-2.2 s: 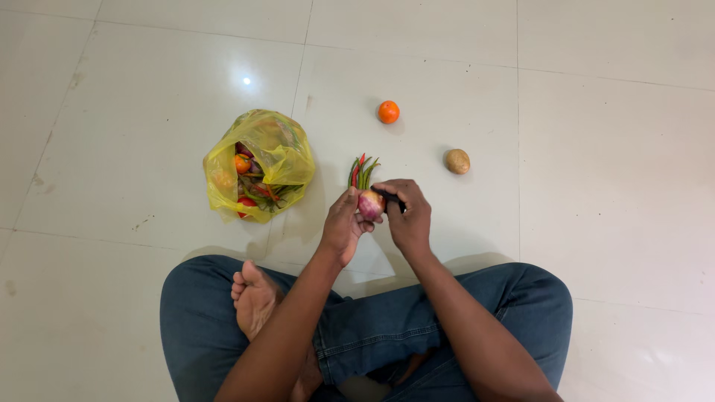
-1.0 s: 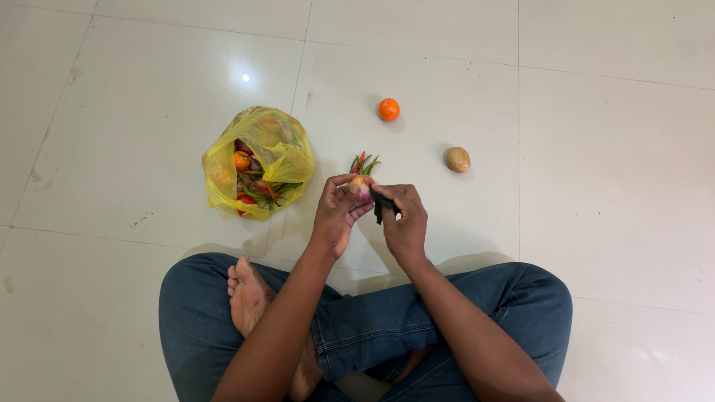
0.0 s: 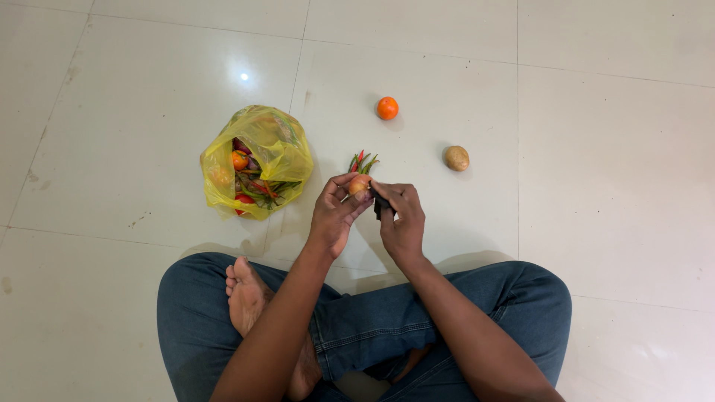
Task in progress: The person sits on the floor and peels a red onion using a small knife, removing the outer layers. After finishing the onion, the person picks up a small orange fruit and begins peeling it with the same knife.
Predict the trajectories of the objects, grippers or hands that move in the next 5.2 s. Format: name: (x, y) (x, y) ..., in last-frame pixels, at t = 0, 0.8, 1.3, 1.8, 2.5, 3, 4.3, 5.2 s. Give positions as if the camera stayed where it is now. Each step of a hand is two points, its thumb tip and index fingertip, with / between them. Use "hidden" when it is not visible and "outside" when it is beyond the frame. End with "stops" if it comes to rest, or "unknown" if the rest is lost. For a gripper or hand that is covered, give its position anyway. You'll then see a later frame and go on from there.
red onion: (360, 188) (367, 198) (363, 190) (375, 193) (371, 197) (366, 193) (377, 195) (373, 196)
small black cloth: (381, 205) (382, 203) (383, 202) (394, 196) (389, 201) (373, 195) (395, 194) (391, 199)
left hand: (361, 194)/(357, 176) (371, 209)/(370, 185) (369, 200)/(362, 176) (374, 204)/(370, 178) (377, 213)/(372, 182) (371, 206)/(365, 172) (373, 207)/(371, 181) (378, 208)/(370, 179)
right hand: (384, 201)/(374, 182) (383, 210)/(364, 199) (389, 200)/(382, 179) (396, 193)/(385, 175) (393, 195)/(379, 182) (379, 208)/(363, 195) (398, 191)/(385, 178) (394, 196)/(381, 181)

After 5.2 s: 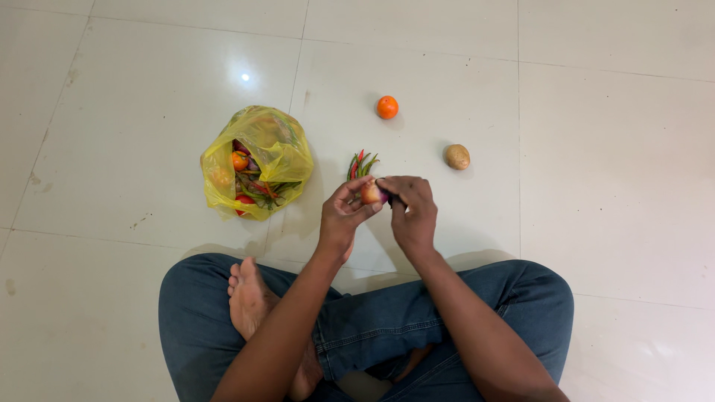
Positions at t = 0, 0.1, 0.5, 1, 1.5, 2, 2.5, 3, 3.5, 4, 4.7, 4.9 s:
red onion: (374, 194) (371, 192) (376, 199) (366, 213) (362, 223) (368, 211) (363, 205) (364, 208) (367, 220) (363, 206) (359, 201) (359, 201)
small black cloth: (392, 198) (377, 193) (396, 197) (387, 217) (376, 232) (389, 215) (384, 217) (388, 217) (388, 218) (386, 216) stops
left hand: (379, 207)/(371, 177) (376, 206)/(368, 177) (370, 205)/(368, 182) (368, 222)/(360, 195) (371, 236)/(358, 206) (364, 219)/(361, 194) (367, 215)/(361, 189) (351, 202)/(358, 193) (352, 196)/(363, 206) (347, 199)/(363, 194) (356, 205)/(352, 189) (362, 212)/(352, 190)
right hand: (395, 195)/(382, 180) (391, 202)/(375, 189) (398, 196)/(386, 183) (390, 214)/(377, 201) (382, 233)/(371, 221) (389, 211)/(379, 197) (383, 213)/(376, 198) (386, 214)/(376, 199) (387, 214)/(372, 199) (387, 207)/(378, 194) stops

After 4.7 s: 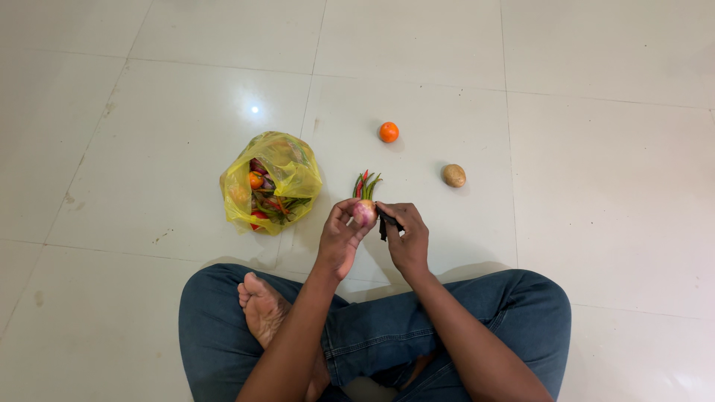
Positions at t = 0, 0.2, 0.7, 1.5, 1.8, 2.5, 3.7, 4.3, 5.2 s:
red onion: (364, 212) (364, 212) (368, 218) (373, 224) (370, 218) (367, 218) (372, 218) (371, 217) (378, 221)
left hand: (361, 216)/(357, 202) (367, 222)/(358, 202) (367, 225)/(359, 206) (379, 237)/(368, 211) (373, 231)/(368, 203) (373, 229)/(365, 200) (373, 230)/(366, 204) (372, 229)/(364, 202) (372, 227)/(377, 203)
right hand: (386, 217)/(379, 203) (385, 220)/(379, 205) (389, 222)/(383, 211) (392, 221)/(380, 207) (384, 229)/(373, 217) (383, 229)/(370, 216) (390, 218)/(378, 206) (390, 215)/(381, 205) (396, 215)/(384, 203)

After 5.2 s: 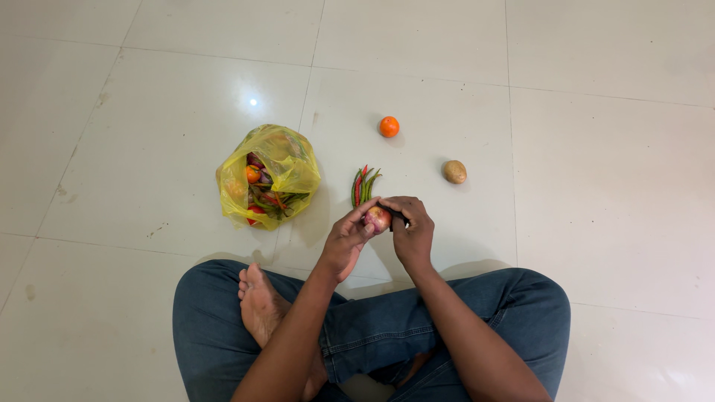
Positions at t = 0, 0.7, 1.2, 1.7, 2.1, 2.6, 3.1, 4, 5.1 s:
red onion: (378, 219) (375, 216) (370, 217) (373, 221) (359, 210) (378, 219) (357, 204) (372, 208) (373, 214)
small black cloth: (397, 218) (395, 218) (388, 222) (392, 221) (384, 226) (398, 218) (373, 237) (393, 219) (393, 219)
left hand: (372, 225)/(377, 200) (374, 223)/(375, 200) (354, 208)/(372, 199) (359, 210)/(377, 205) (344, 203)/(358, 195) (370, 221)/(376, 203) (348, 207)/(346, 193) (366, 216)/(367, 196) (373, 224)/(368, 198)
right hand: (396, 212)/(384, 200) (393, 213)/(384, 199) (389, 214)/(381, 205) (393, 216)/(381, 205) (383, 219)/(375, 207) (398, 216)/(385, 200) (374, 231)/(363, 220) (394, 216)/(387, 201) (395, 213)/(382, 201)

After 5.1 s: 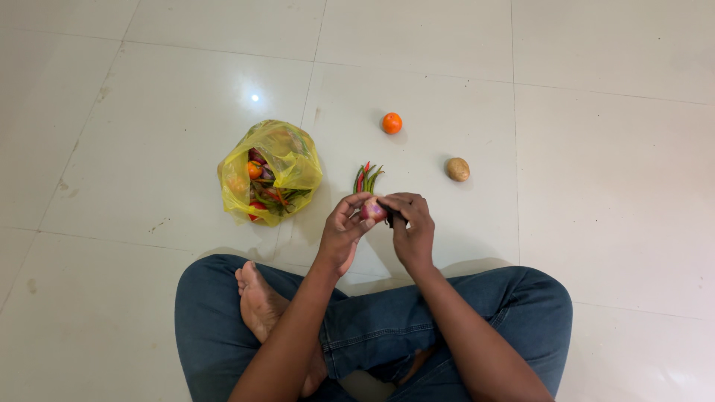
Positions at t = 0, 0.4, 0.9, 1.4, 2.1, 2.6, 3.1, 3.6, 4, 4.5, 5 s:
red onion: (373, 211) (369, 208) (379, 212) (374, 213) (380, 220) (363, 204) (381, 214) (378, 217) (375, 214) (382, 229) (363, 207)
small black cloth: (393, 217) (380, 211) (396, 213) (394, 217) (396, 215) (391, 222) (400, 214) (399, 215) (394, 219) (386, 221) (381, 224)
left hand: (373, 221)/(368, 195) (367, 217)/(363, 196) (380, 226)/(377, 196) (378, 226)/(369, 197) (379, 233)/(373, 194) (366, 210)/(361, 189) (376, 224)/(378, 198) (382, 230)/(372, 199) (375, 222)/(373, 197) (383, 236)/(381, 198) (363, 210)/(357, 193)
right hand: (396, 210)/(383, 198) (384, 225)/(369, 210) (397, 210)/(387, 194) (396, 212)/(383, 205) (398, 213)/(380, 203) (392, 218)/(380, 206) (399, 211)/(387, 197) (397, 212)/(383, 196) (395, 212)/(384, 199) (395, 220)/(378, 213) (386, 221)/(377, 202)

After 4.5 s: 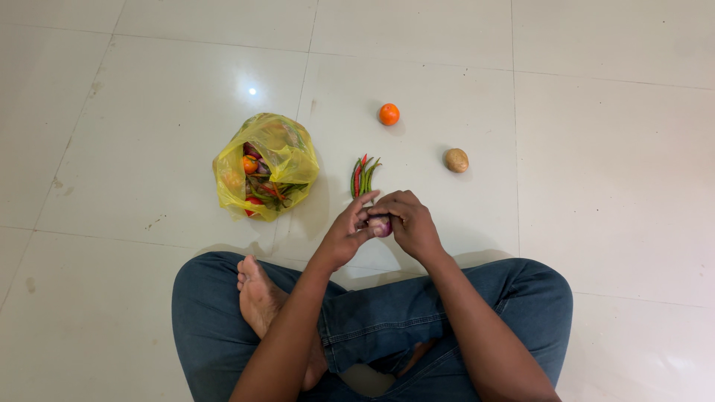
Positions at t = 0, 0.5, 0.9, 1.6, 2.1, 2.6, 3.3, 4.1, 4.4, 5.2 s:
red onion: (380, 224) (359, 202) (365, 209) (363, 207) (359, 202) (368, 209) (362, 202) (366, 203) stops
left hand: (380, 231)/(378, 193) (360, 206)/(354, 189) (375, 221)/(360, 195) (373, 217)/(358, 194) (363, 207)/(353, 190) (377, 226)/(366, 197) (362, 209)/(359, 189) (367, 211)/(362, 190) stops
right hand: (393, 214)/(375, 208) (383, 216)/(373, 197) (385, 214)/(373, 197) (383, 215)/(372, 199) (382, 214)/(372, 196) (388, 211)/(377, 192) (389, 210)/(381, 194) (381, 217)/(370, 201) (390, 209)/(378, 193) (382, 216)/(368, 202)

